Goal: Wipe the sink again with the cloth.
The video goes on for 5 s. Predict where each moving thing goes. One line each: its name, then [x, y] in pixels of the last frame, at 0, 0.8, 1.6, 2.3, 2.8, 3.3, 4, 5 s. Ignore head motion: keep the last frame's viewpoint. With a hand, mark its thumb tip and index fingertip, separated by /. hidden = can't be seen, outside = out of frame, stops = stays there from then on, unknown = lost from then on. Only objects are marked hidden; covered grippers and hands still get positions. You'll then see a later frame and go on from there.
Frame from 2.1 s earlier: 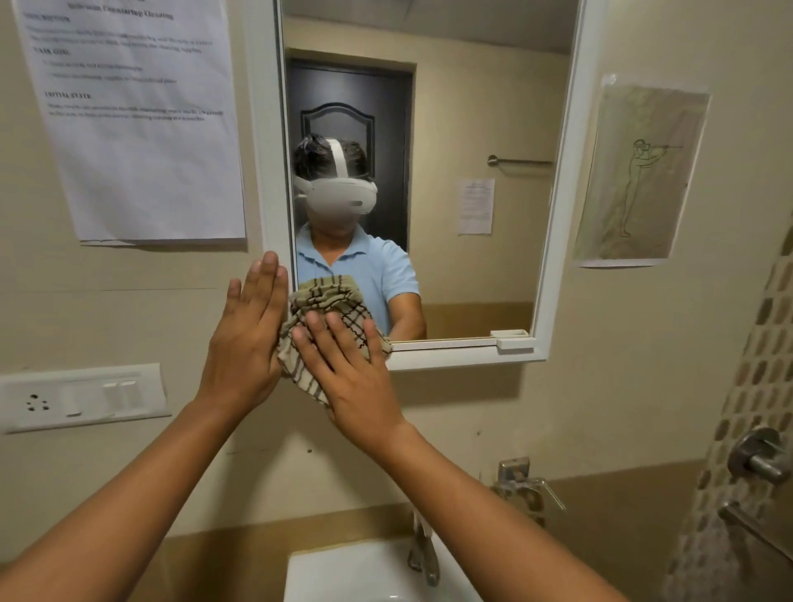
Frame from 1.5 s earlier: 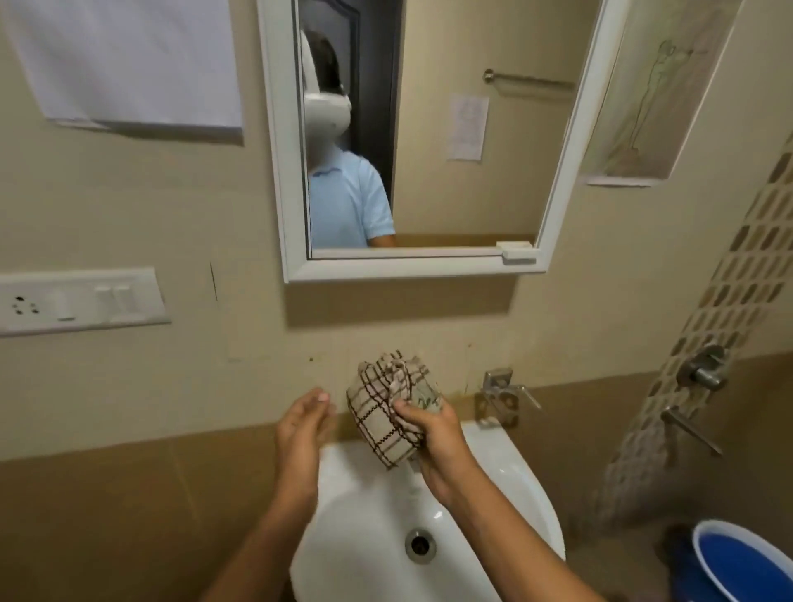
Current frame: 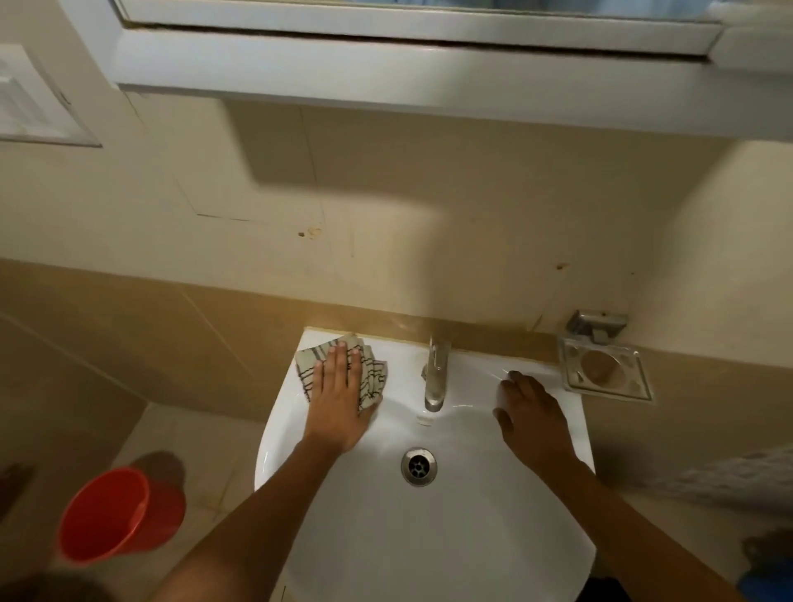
beige checkered cloth: [341, 371] [324, 358] [390, 367] [458, 417] [499, 402] [537, 397] [563, 590] [297, 563]
left hand: [378, 395]/[353, 349] [346, 386]/[337, 340] [418, 399]/[409, 351] [477, 449]/[471, 400] [536, 435]/[515, 386] [578, 426]/[568, 380] outside/[600, 568] outside/[318, 553]
right hand: [501, 416]/[507, 391] [501, 410]/[507, 384] [502, 409]/[506, 379] [560, 427]/[553, 390] [576, 428]/[573, 405] [589, 443]/[586, 432] [598, 512]/[582, 500] [530, 601]/[528, 568]

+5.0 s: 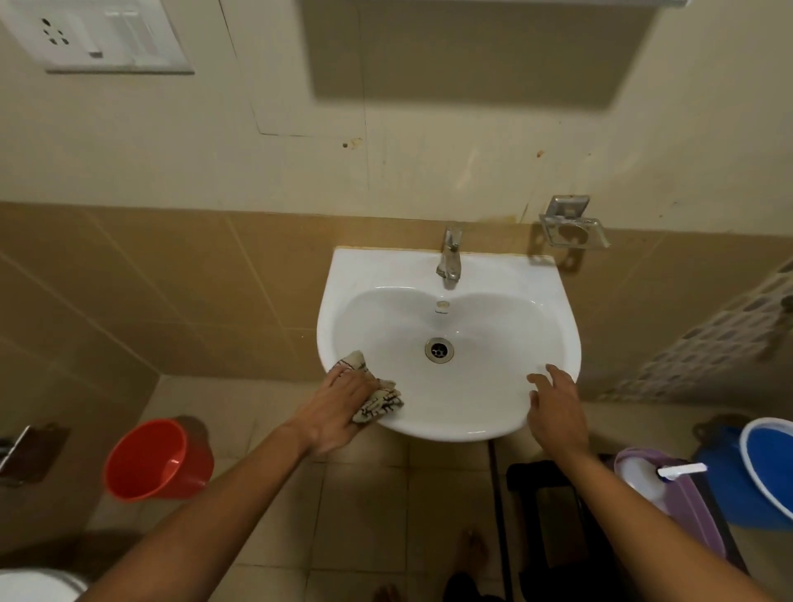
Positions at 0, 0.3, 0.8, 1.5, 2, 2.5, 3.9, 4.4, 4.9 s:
beige checkered cloth: [368, 389] [347, 340] [363, 347] [467, 375] [499, 337] [478, 308] [376, 318] [462, 354] [461, 347]
left hand: [378, 415]/[381, 385] [363, 363]/[362, 338] [381, 370]/[374, 341] [502, 381]/[468, 364] [535, 319]/[491, 332] [475, 282]/[471, 292] [375, 319]/[378, 309] [439, 320]/[463, 321] [419, 299]/[458, 312]
right hand: [538, 400]/[535, 383] [538, 394]/[534, 374] [545, 376]/[544, 359] [569, 359]/[557, 348] [572, 354]/[559, 345] [571, 359]/[557, 349] [510, 358]/[498, 350] [481, 318]/[464, 335] [485, 325]/[478, 317]

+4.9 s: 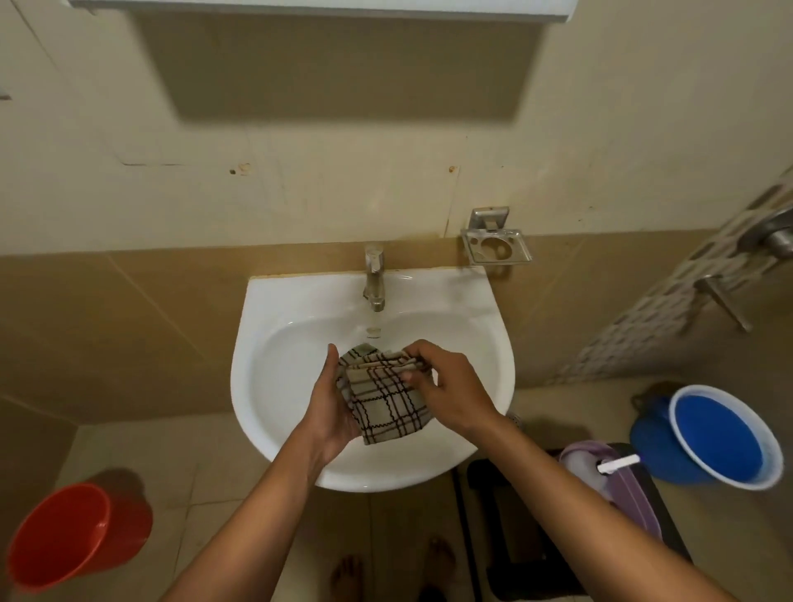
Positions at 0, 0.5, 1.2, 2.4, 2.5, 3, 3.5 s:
beige checkered cloth: [383, 393] [423, 410] [659, 499] [651, 529] [645, 531] [618, 522] [620, 523]
left hand: [333, 344]/[379, 351] [424, 401]/[436, 387] [642, 484]/[657, 475] [634, 532]/[641, 525] [628, 533]/[637, 523] [613, 529]/[611, 523] [606, 540]/[616, 523]
right hand: [405, 367]/[397, 360] [444, 377]/[448, 384] [672, 514]/[676, 487] [670, 514]/[663, 518] [647, 519]/[655, 520] [627, 517]/[637, 513] [595, 526]/[624, 516]

